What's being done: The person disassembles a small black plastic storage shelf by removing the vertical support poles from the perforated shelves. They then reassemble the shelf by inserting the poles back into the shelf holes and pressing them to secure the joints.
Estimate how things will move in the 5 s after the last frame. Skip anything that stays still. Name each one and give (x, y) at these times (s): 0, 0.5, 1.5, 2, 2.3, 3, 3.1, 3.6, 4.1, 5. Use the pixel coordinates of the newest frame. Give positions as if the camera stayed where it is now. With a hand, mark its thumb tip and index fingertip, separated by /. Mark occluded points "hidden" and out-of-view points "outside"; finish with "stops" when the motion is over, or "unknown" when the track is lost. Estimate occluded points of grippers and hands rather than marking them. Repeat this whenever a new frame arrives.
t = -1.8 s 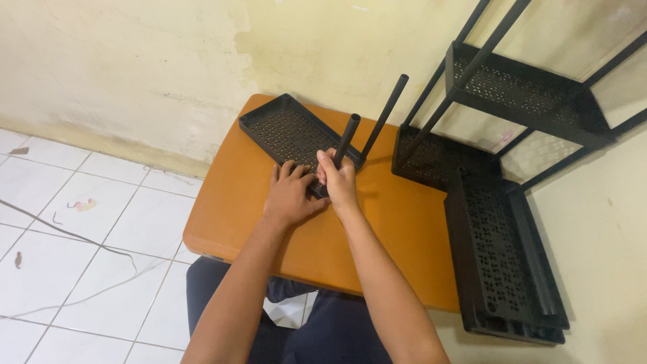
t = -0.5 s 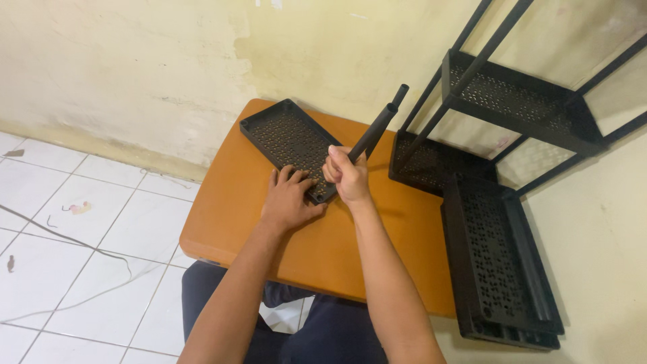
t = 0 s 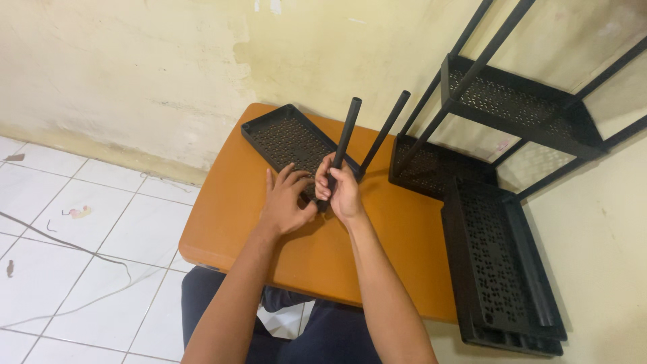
black plastic support pole: (340, 154) (298, 180) (293, 177) (310, 191) (361, 206) (500, 243) (505, 249) (518, 252) (529, 252) hidden
left hand: (313, 205)/(312, 184) (275, 170)/(283, 160) (238, 162)/(260, 153) (271, 162)/(282, 155) (327, 169)/(325, 157) (488, 190)/(482, 179) (495, 197)/(489, 185) (473, 203)/(478, 191) (377, 199)/(379, 180) (328, 202)/(324, 199)
right hand: (334, 169)/(329, 168) (304, 190)/(295, 182) (341, 188)/(334, 185) (358, 212)/(353, 206) (399, 242)/(397, 232) (518, 290)/(533, 283) (523, 294)/(536, 290) (534, 297)/(546, 294) (412, 230)/(418, 217) (354, 168)/(356, 165)

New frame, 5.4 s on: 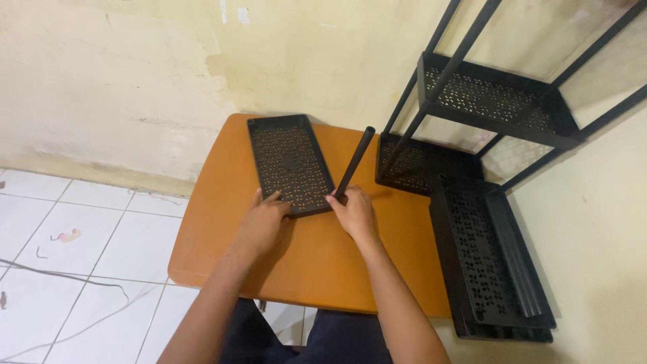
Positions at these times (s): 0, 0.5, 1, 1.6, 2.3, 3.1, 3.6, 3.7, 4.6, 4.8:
black plastic support pole: (354, 165) (315, 182) (311, 179) (314, 173) (314, 169) stops
left hand: (287, 219)/(288, 214) (256, 211)/(256, 199) (305, 227)/(298, 211) (308, 221)/(300, 207) (307, 218)/(304, 202) (308, 220)/(300, 204) stops
right hand: (328, 196)/(335, 195) (298, 222)/(302, 213) (320, 184)/(302, 183) (326, 171)/(311, 192) (324, 170)/(309, 187) (305, 184)/(306, 178) (305, 189)/(310, 173) (299, 194)/(306, 180) stops

